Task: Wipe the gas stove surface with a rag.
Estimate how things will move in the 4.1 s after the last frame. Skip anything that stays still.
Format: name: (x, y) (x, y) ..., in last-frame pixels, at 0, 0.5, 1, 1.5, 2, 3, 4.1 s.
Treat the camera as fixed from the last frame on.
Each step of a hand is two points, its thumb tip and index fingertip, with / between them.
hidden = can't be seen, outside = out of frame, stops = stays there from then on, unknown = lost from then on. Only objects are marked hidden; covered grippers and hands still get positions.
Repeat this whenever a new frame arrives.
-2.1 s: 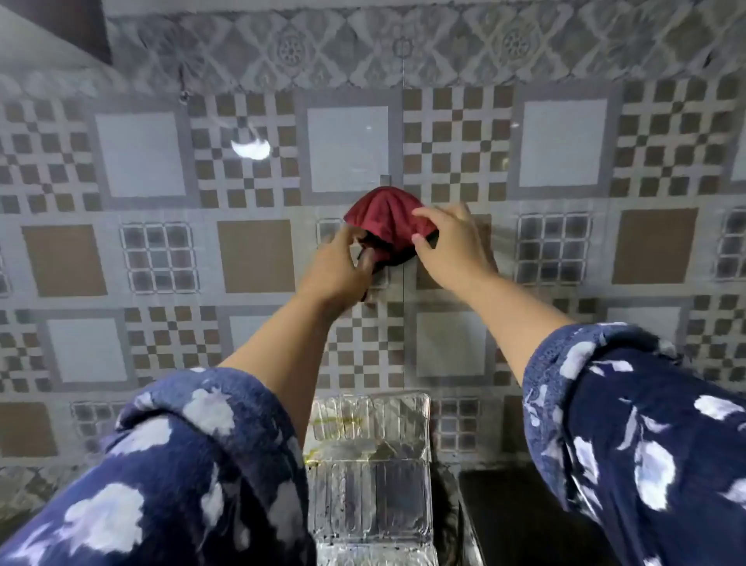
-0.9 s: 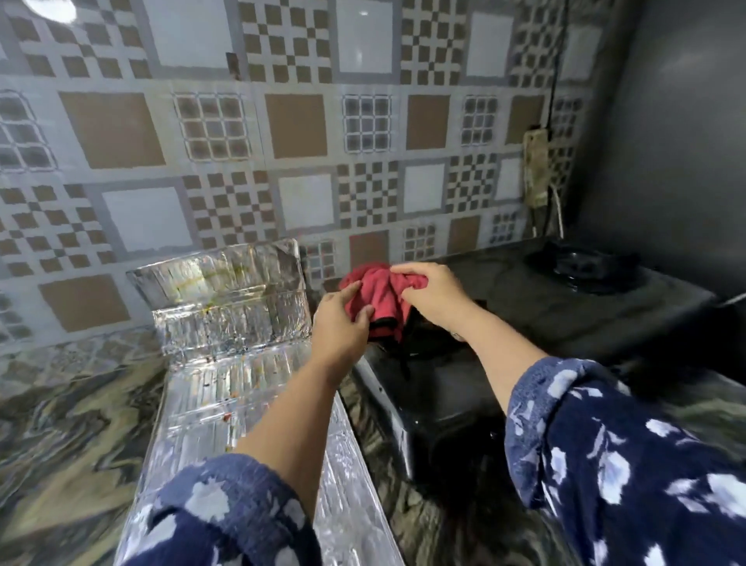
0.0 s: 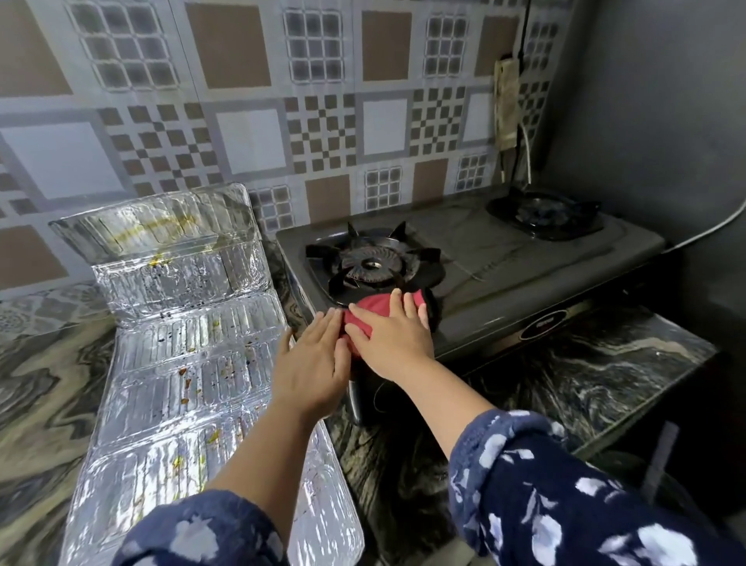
red rag with black trim: (382, 317) (400, 318) (414, 316) (478, 292) (496, 281) (607, 237) (507, 248)
left hand: (345, 337)/(338, 304) (356, 345)/(340, 306) (355, 344)/(342, 309) (459, 301)/(448, 292) (477, 299)/(465, 281) (555, 254)/(544, 252) (461, 246)/(464, 236)
right hand: (349, 323)/(352, 300) (372, 321)/(369, 302) (394, 322)/(382, 304) (467, 298)/(447, 284) (484, 286)/(462, 275) (599, 236)/(591, 220) (492, 249)/(497, 231)

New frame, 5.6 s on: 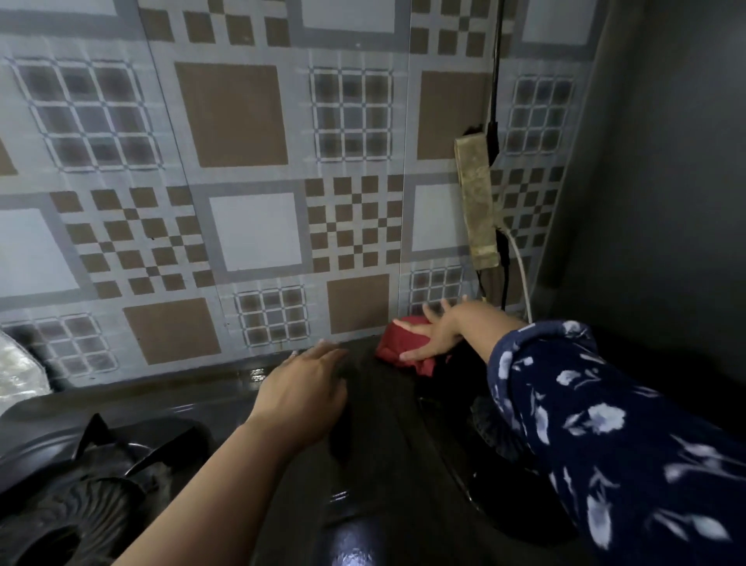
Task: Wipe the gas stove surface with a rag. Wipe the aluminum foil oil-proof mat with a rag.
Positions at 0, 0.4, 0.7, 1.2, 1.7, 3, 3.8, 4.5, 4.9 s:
red rag with black trim: (408, 343) (417, 336) (472, 326) (392, 342) (297, 380) (57, 405) (252, 503) outside hidden
left hand: (346, 370)/(351, 334) (350, 348)/(355, 306) (361, 356)/(367, 315) (293, 382)/(297, 341) (211, 417)/(208, 407) (24, 477)/outside outside unknown
right hand: (400, 355)/(398, 314) (415, 346)/(418, 315) (435, 337)/(470, 310) (353, 364)/(382, 326) (268, 375)/(289, 347) (26, 410)/(37, 401) (223, 505)/(245, 447) outside unknown

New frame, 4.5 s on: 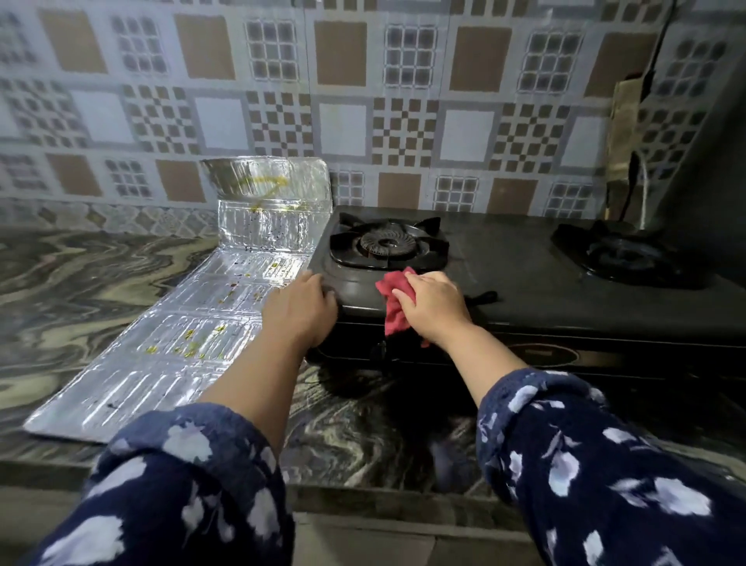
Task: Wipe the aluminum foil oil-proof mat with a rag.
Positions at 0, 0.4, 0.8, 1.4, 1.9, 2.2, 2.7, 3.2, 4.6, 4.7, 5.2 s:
red rag with black trim: (400, 299) (274, 355) (188, 425) (236, 380) (171, 406) (155, 412) (161, 358) (99, 398) (187, 330) (191, 333) (188, 344)
aluminum foil oil-proof mat: (239, 280) (239, 280) (239, 280) (256, 283) (256, 281) (258, 282) (263, 282) (260, 279) (274, 286) (272, 286) (285, 291)
left hand: (330, 289)/(324, 288) (218, 397)/(210, 369) (146, 438)/(110, 410) (154, 433)/(128, 408) (143, 432)/(109, 404) (115, 442)/(59, 401) (115, 436)/(59, 400) (118, 434)/(51, 400) (120, 396)/(102, 342) (120, 396)/(104, 342) (156, 331)/(157, 315)
right hand: (397, 289)/(406, 278) (272, 342)/(257, 326) (176, 421)/(163, 406) (216, 385)/(233, 352) (150, 419)/(160, 386) (135, 425)/(136, 393) (143, 361)/(152, 334) (79, 410)/(86, 397) (178, 325)/(191, 305) (182, 330)/(195, 309) (164, 333)/(182, 316)

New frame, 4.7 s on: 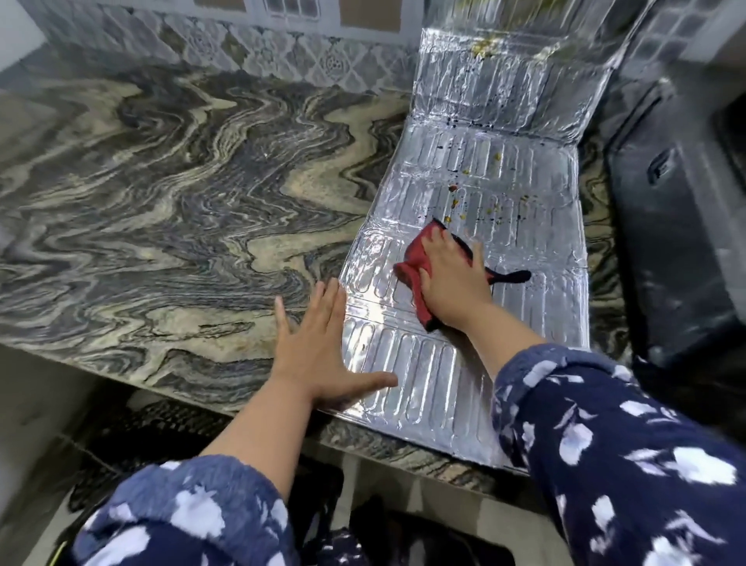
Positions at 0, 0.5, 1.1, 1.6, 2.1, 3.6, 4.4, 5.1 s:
red rag with black trim: (428, 268) (433, 288) (521, 308) (539, 231) (478, 226) (422, 243) (432, 290) (408, 258)
aluminum foil oil-proof mat: (484, 187) (481, 180) (483, 181) (490, 173) (494, 177) (478, 243) (474, 243) (487, 246)
left hand: (401, 375)/(342, 279) (393, 265)/(378, 233) (410, 249)/(382, 208) (415, 248)/(385, 207) (414, 250)/(385, 209) (380, 282)/(369, 234) (368, 285)/(363, 243) (364, 284)/(361, 241)
right hand: (422, 265)/(426, 231) (407, 272)/(414, 241) (493, 289)/(528, 254) (517, 211)/(560, 191) (454, 215)/(461, 184) (402, 228)/(408, 197) (403, 278)/(409, 244) (392, 252)/(391, 216)

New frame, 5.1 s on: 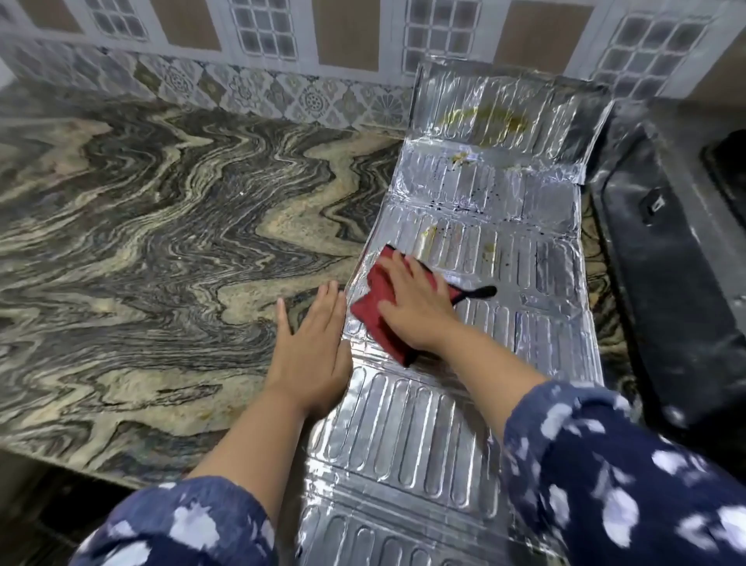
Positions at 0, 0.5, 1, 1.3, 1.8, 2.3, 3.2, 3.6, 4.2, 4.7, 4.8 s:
red rag with black trim: (394, 303) (396, 277) (404, 254) (444, 234) (474, 279) (476, 293) (467, 217) (491, 193) (436, 213) (437, 276) (452, 293)
aluminum foil oil-proof mat: (478, 292) (479, 289) (479, 284) (471, 288) (470, 294) (470, 295) (463, 295) (461, 293) (468, 297) (467, 365) (468, 377)
left hand: (346, 336)/(342, 287) (349, 336)/(339, 285) (376, 276)/(363, 239) (382, 278)/(367, 240) (372, 304)/(358, 264) (410, 236)/(395, 201) (410, 231)/(394, 197) (411, 228)/(396, 192) (410, 233)/(395, 198) (396, 296)/(379, 248) (396, 307)/(377, 257)
right hand: (376, 297)/(374, 258) (370, 260)/(380, 228) (379, 252)/(365, 232) (426, 222)/(427, 199) (448, 268)/(455, 238) (452, 295)/(447, 258) (441, 202)/(451, 182) (474, 170)/(502, 159) (419, 200)/(407, 185) (415, 268)/(399, 248) (431, 284)/(415, 263)

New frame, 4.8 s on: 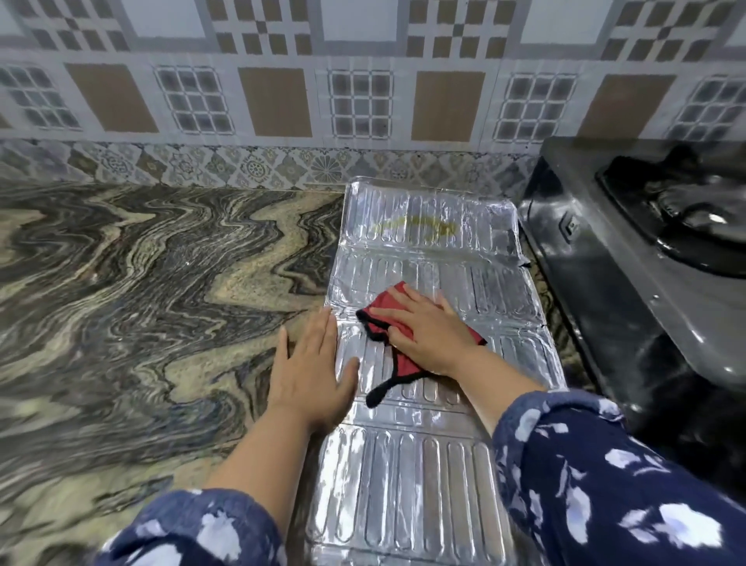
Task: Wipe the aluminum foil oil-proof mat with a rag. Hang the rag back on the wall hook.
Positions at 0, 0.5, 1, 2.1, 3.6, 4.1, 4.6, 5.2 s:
red rag with black trim: (410, 331) (441, 366) (439, 332) (373, 267) (430, 275) (446, 257) outside outside
aluminum foil oil-proof mat: (441, 415) (466, 459) (452, 434) (415, 408) (441, 383) (441, 383) (441, 383) hidden
left hand: (356, 355)/(331, 307) (357, 388)/(325, 333) (369, 308)/(339, 272) (367, 307)/(339, 272) (361, 262)/(349, 241) (412, 245)/(424, 223) outside outside
right hand: (389, 326)/(371, 307) (411, 362)/(400, 330) (413, 326)/(414, 289) (357, 265)/(348, 247) (445, 246)/(445, 221) (470, 241)/(449, 220) outside outside

